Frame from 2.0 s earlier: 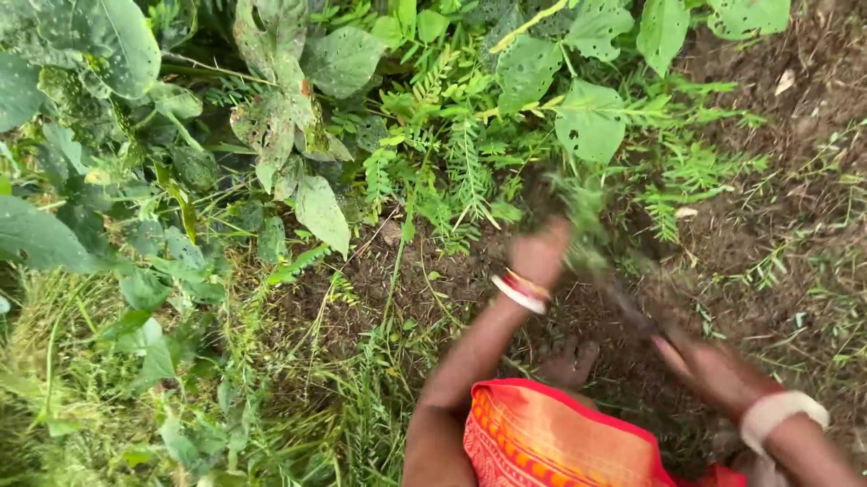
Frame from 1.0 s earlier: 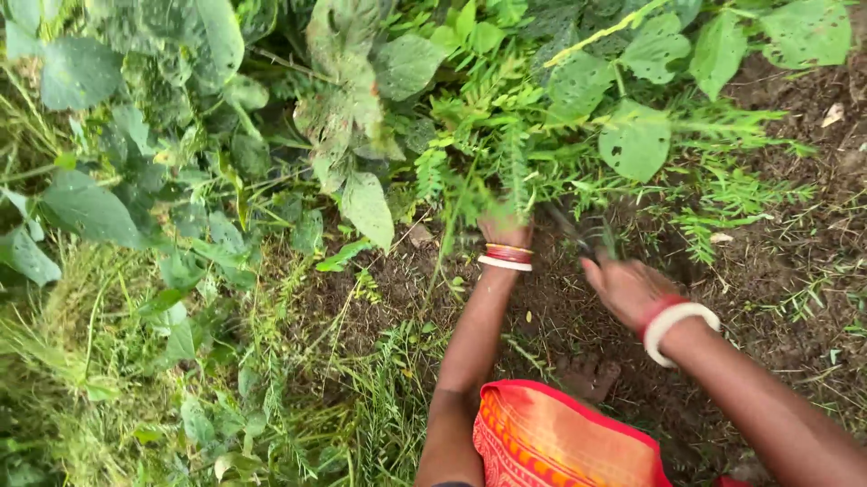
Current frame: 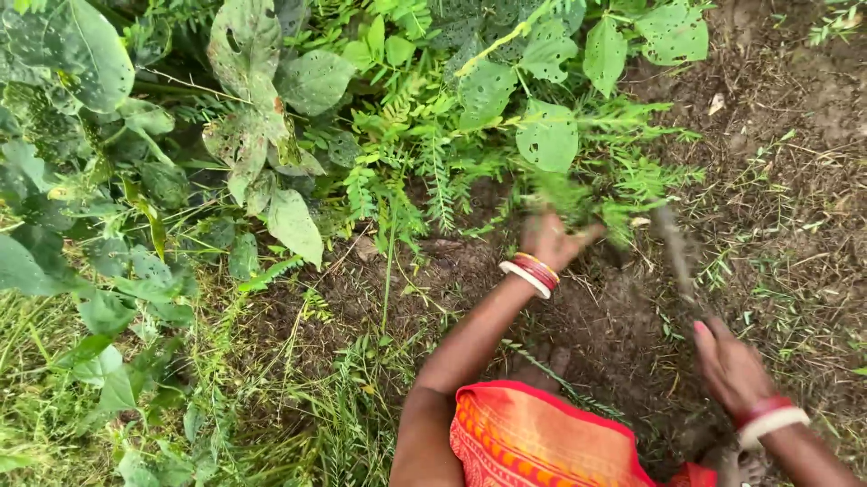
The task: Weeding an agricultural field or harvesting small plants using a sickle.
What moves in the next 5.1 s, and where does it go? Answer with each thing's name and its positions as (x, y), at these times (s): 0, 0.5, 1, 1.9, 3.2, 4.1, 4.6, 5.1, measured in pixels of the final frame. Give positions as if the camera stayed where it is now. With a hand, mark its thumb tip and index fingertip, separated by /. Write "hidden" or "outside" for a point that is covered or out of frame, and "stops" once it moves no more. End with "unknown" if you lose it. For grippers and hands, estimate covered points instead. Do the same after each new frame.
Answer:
curved metal sickle: (676, 257) (648, 256) (688, 272) (653, 228) (624, 271) (702, 242) (664, 186) (650, 188)
small handful of green weeds: (566, 196) (664, 201) (720, 370) (693, 132) (639, 122) (653, 148) (689, 118) (686, 107)
left hand: (598, 228)/(558, 218) (618, 200)/(616, 189) (671, 322)/(694, 309) (634, 184)/(633, 138) (590, 176)/(578, 164) (610, 198)/(609, 175) (655, 142)/(645, 107) (630, 143)/(632, 115)
right hand: (702, 330)/(699, 333) (657, 280)/(668, 280) (718, 379)/(716, 359) (662, 279)/(661, 284) (640, 320)/(650, 297) (695, 322)/(686, 331) (670, 229)/(670, 244) (663, 221)/(669, 237)

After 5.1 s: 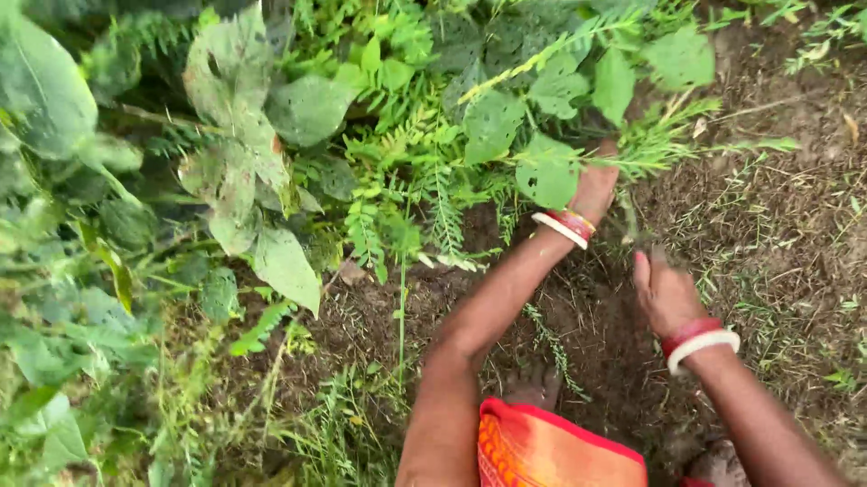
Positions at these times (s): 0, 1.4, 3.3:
curved metal sickle: (629, 219) (633, 175) (682, 130)
small handful of green weeds: (657, 139) outside hidden
left hand: (605, 173)/(606, 146) (163, 21)/outside outside
right hand: (643, 253)/(648, 268) (658, 256)/(669, 265) (665, 226)/(677, 239)

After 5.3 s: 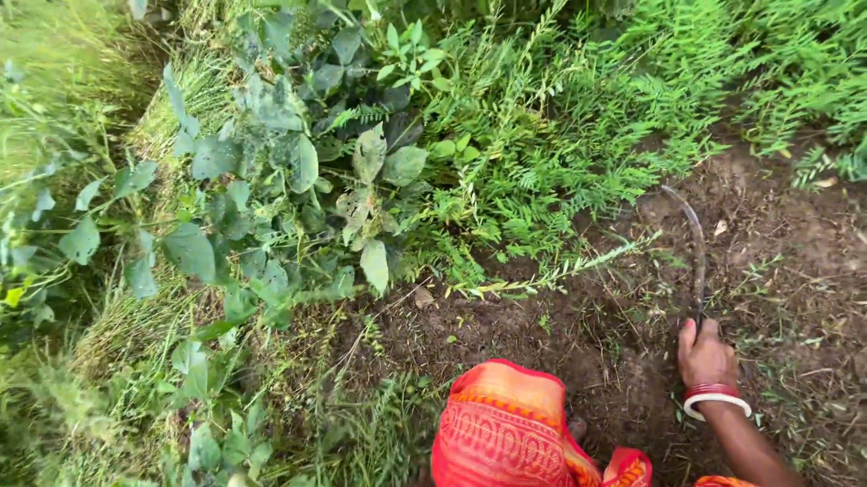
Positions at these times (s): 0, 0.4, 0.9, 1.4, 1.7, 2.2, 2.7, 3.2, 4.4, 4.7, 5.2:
curved metal sickle: (699, 248) (693, 249) (703, 250) (709, 250) (757, 217) (721, 220) (668, 292) (649, 282) (570, 258) (579, 252) (594, 266)
large bunch of feathery weeds: hidden hidden hidden hidden hidden hidden hidden (552, 223) (563, 184) (572, 176) (535, 183)
left hand: (386, 474)/(385, 469) (532, 327)/(550, 307) (377, 140)/(380, 141) (484, 255)/(505, 244) (593, 275)/(593, 266) (536, 203)/(540, 198) (541, 221)/(550, 209) (577, 277)/(551, 255) (572, 220)/(555, 195) (584, 209)/(583, 206) (542, 205)/(540, 217)
right hand: (688, 322)/(702, 333) (686, 320)/(699, 329) (693, 319)/(703, 332) (700, 323)/(709, 338) (732, 305)/(733, 318) (723, 319)/(722, 332) (698, 384)/(707, 368) (660, 362)/(674, 369) (582, 269)/(587, 286) (588, 267)/(600, 295) (617, 325)/(623, 343)

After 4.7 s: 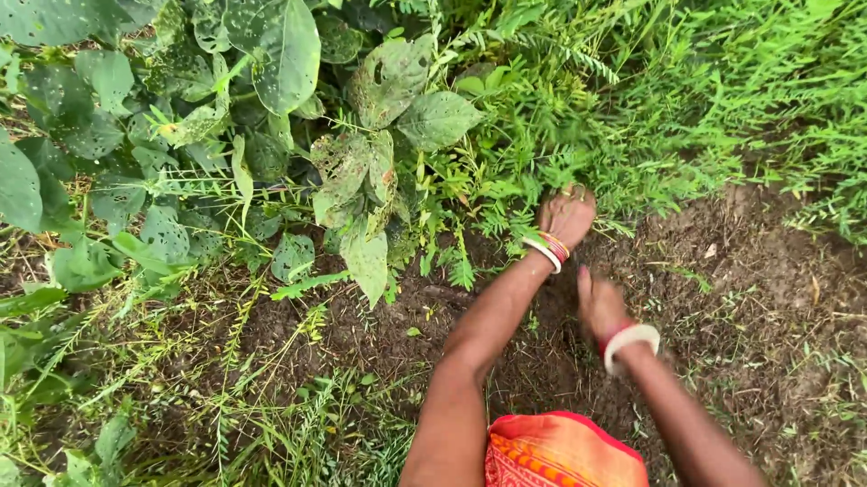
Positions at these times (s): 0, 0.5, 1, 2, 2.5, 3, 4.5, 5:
curved metal sickle: (576, 260) (588, 278) (593, 324) (550, 295) (588, 387) (519, 286) (461, 259) (503, 317)
large bunch of feathery weeds: (576, 165) (536, 162) (596, 239) (533, 205) (586, 345) (477, 208) (435, 204) (456, 210)
left hand: (582, 208)/(581, 204) (542, 194)/(534, 205) (604, 267)/(593, 278) (530, 249)/(509, 220) (549, 336)/(548, 334) (516, 250)/(465, 243) (442, 249)/(426, 241) (473, 272)/(459, 264)
right hand: (585, 280)/(586, 310) (605, 351)/(600, 365) (608, 371)/(607, 378) (571, 342)/(576, 353) (606, 418)/(608, 418) (532, 311)/(546, 323) (477, 285)/(498, 291) (534, 371)/(546, 371)

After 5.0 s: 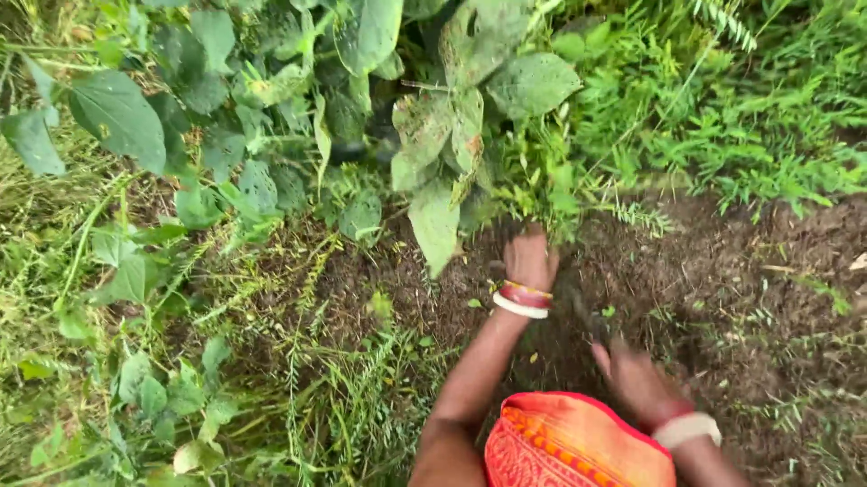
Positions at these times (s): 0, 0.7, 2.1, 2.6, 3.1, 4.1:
curved metal sickle: (580, 300) (671, 239) (600, 179) (600, 255) (618, 229) (562, 241)
large bunch of feathery weeds: (545, 183) (560, 144) (522, 122) (542, 118) (480, 158) (503, 134)
left hand: (553, 249)/(540, 239) (563, 200)/(557, 202) (540, 176)/(525, 167) (551, 192)/(536, 195) (469, 214)/(478, 212) (499, 191)/(485, 196)
right hand: (606, 360)/(619, 363) (690, 312)/(688, 332) (623, 233)/(639, 250) (620, 320)/(634, 326) (634, 302)/(654, 319) (583, 288)/(596, 295)

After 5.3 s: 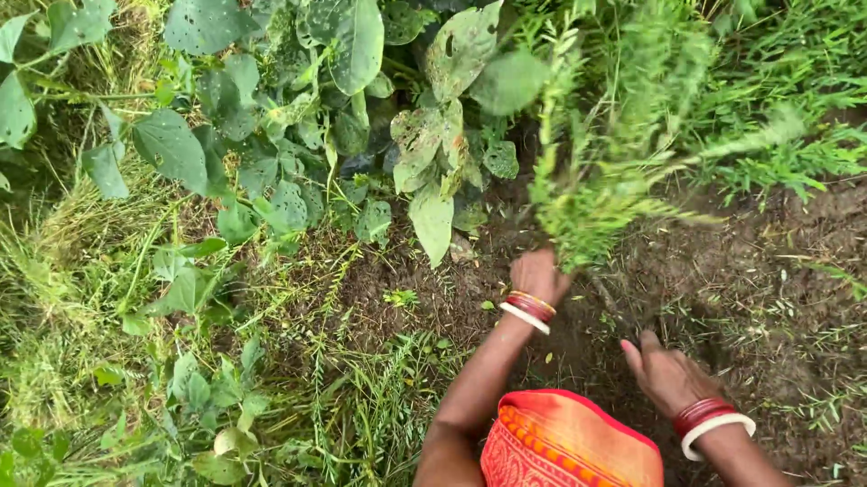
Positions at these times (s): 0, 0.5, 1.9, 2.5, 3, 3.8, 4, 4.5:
curved metal sickle: (610, 300) (665, 360) (735, 231) (735, 271) (730, 190) (758, 258) (730, 224) (756, 283)
large bunch of feathery weeds: (607, 169) (742, 247) (838, 96) (822, 120) (720, 87) (790, 95) (789, 101) (797, 104)
left hand: (559, 272)/(543, 254) (628, 327)/(624, 321) (722, 182)/(728, 139) (691, 195)/(691, 170) (701, 149)/(665, 153) (690, 171)/(689, 156) (697, 171)/(693, 145) (754, 196)/(740, 199)
right hand: (628, 344)/(648, 351) (717, 413)/(709, 395) (733, 262)/(748, 280) (741, 362)/(750, 378) (741, 250)/(742, 278) (757, 358)/(766, 378) (742, 285)/(742, 305) (769, 378)/(768, 398)

